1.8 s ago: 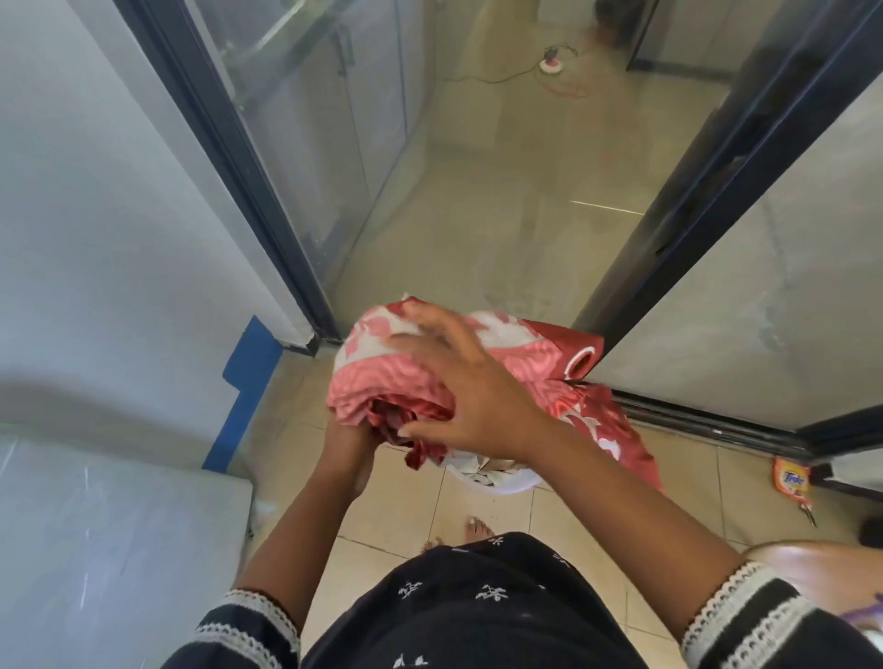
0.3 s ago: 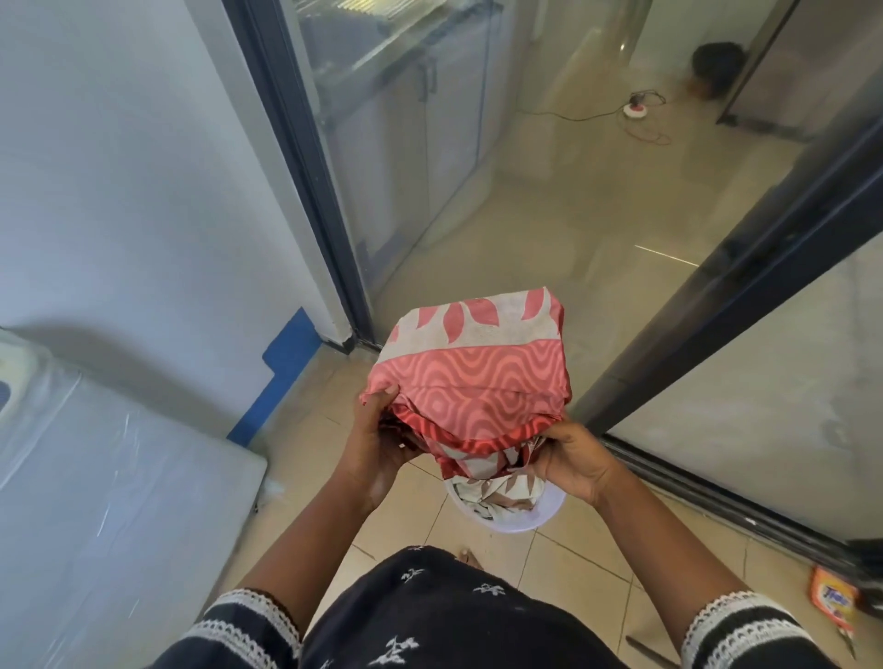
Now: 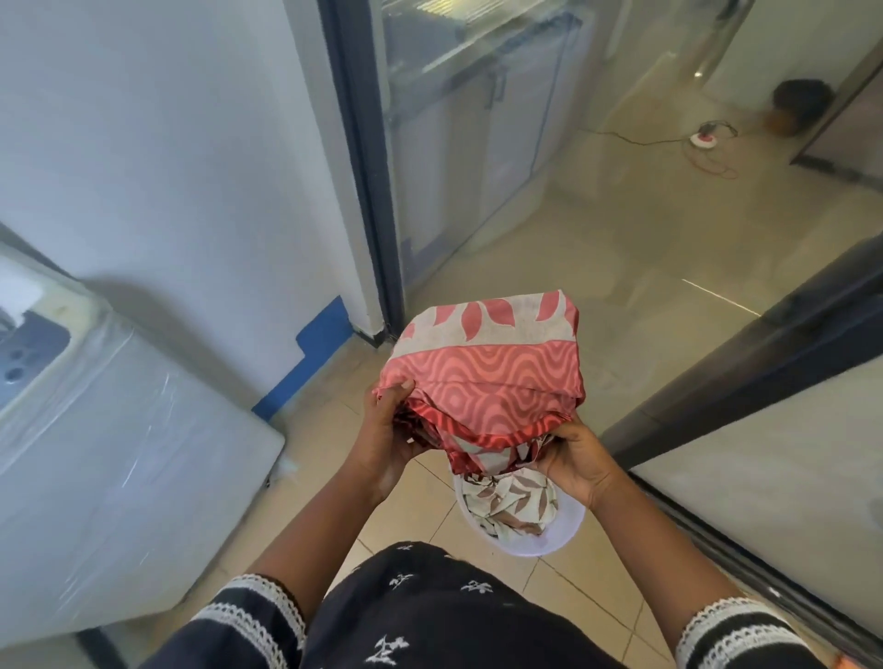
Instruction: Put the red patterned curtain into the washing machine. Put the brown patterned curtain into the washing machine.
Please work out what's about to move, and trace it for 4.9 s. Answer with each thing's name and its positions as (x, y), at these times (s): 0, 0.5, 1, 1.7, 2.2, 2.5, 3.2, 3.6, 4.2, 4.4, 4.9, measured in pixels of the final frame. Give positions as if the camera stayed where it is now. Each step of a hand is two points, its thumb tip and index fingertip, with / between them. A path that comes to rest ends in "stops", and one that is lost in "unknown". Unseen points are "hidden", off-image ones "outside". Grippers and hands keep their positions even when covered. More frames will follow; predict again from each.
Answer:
red patterned curtain: (486, 379) (276, 372) outside outside outside outside outside outside hidden hidden hidden
left hand: (417, 383)/(406, 374) (202, 414)/(204, 410) outside outside outside outside outside outside (256, 502)/(264, 500) (346, 501)/(350, 501) (506, 515)/(499, 513)
right hand: (531, 431)/(522, 395) (344, 400)/(335, 378) (66, 382)/(63, 347) outside outside outside/(5, 414) outside (73, 410)/(72, 403) (413, 450)/(411, 443) (507, 466)/(501, 461) (605, 491)/(600, 486)

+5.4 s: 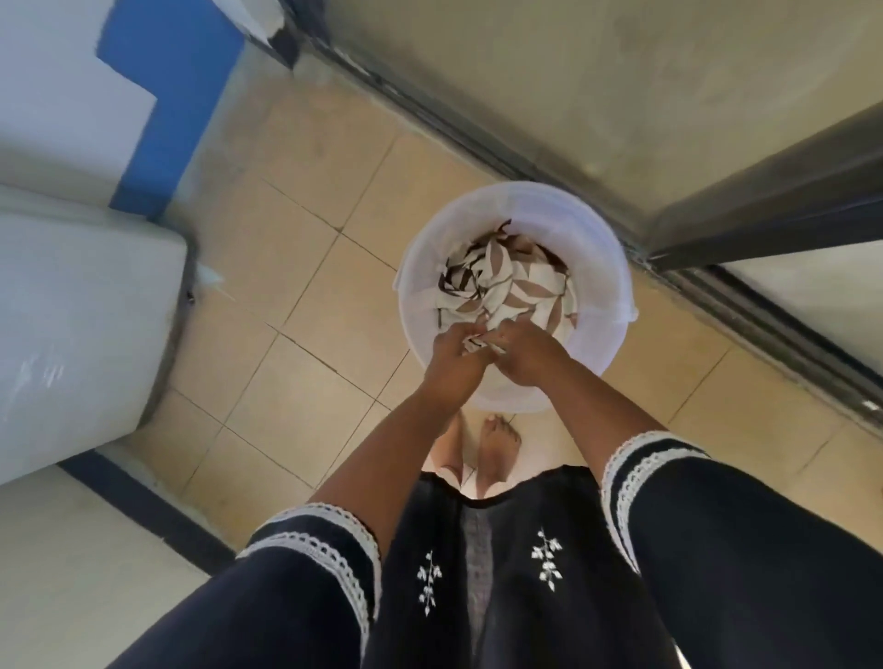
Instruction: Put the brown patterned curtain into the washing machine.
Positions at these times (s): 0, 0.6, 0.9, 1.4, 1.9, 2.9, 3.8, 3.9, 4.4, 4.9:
brown patterned curtain: (505, 287) (505, 298) (503, 302) (452, 352) (416, 367) (440, 487) (455, 457) (495, 524) (270, 417) (554, 514)
left hand: (493, 349)/(486, 327) (450, 362)/(459, 333) (457, 450)/(461, 370) (450, 537)/(440, 424) (14, 600)/outside outside unknown
right hand: (492, 350)/(502, 329) (493, 349)/(493, 346) (480, 408)/(478, 414) unknown

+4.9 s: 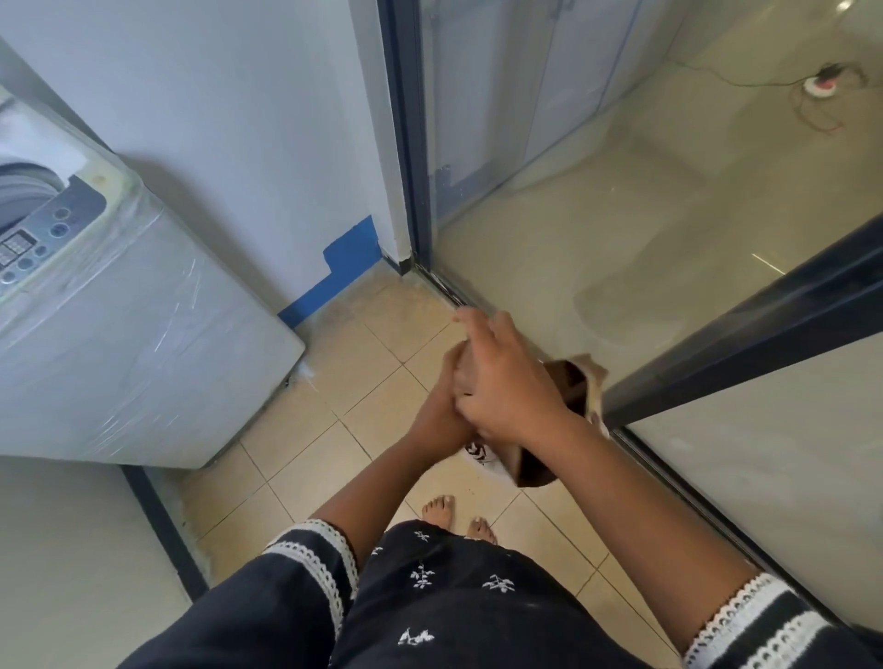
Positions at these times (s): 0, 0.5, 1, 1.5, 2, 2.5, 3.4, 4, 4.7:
brown patterned curtain: (535, 428) (448, 356) (511, 382) (468, 375) (537, 440) (506, 397) (478, 361) (434, 370) (69, 301)
left hand: (502, 419)/(481, 358) (458, 397)/(452, 381) (495, 366)/(493, 347) (449, 391)/(459, 386) (481, 389)/(470, 360) (478, 398)/(489, 409) (418, 350)/(451, 347) (371, 396)/(360, 367) (8, 346)/(54, 341)
right hand: (458, 386)/(452, 316) (475, 394)/(509, 329) (460, 381)/(466, 293) (491, 418)/(521, 349) (499, 382)/(510, 326) (526, 394)/(551, 324) (566, 359)/(522, 381) (488, 336)/(474, 340) (158, 253)/(155, 267)

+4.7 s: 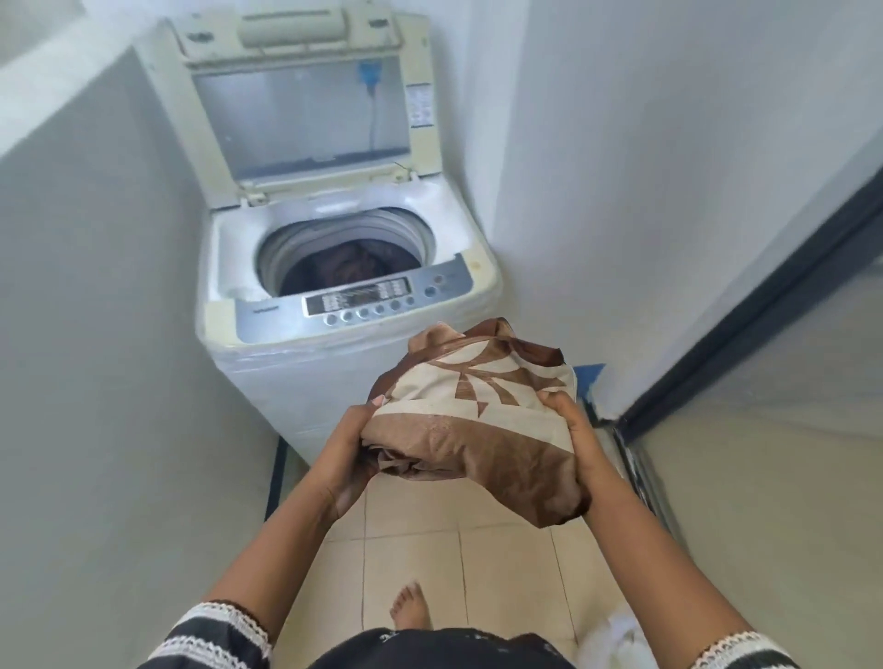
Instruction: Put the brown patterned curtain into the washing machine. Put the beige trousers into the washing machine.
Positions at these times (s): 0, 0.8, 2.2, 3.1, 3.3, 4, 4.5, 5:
brown patterned curtain: (476, 417) (351, 214) (344, 225) (353, 271) hidden hidden hidden hidden
left hand: (383, 399)/(401, 403) (289, 240)/(287, 243) (345, 260)/(347, 249) (473, 469)/(482, 445) (525, 531)/(537, 504) outside outside outside
right hand: (539, 392)/(522, 398) (393, 209)/(387, 224) (368, 248)/(372, 254) (525, 516)/(526, 504) (597, 632)/(599, 619) outside outside outside

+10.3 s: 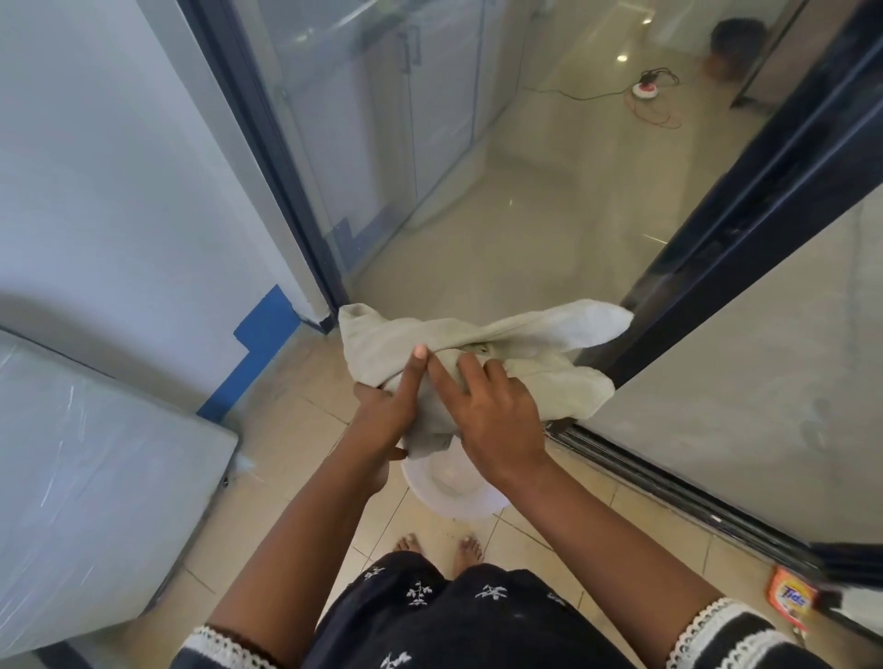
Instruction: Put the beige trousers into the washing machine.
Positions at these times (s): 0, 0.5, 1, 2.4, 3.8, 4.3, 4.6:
beige trousers: (462, 359) (415, 380) (393, 393) (316, 406) outside outside outside
left hand: (425, 344)/(386, 369) (365, 369)/(375, 363) (315, 368)/(330, 362) (217, 406)/(260, 396) outside outside outside
right hand: (457, 391)/(434, 349) (397, 436)/(394, 378) (452, 371)/(483, 323) (363, 360)/(353, 347) outside outside outside

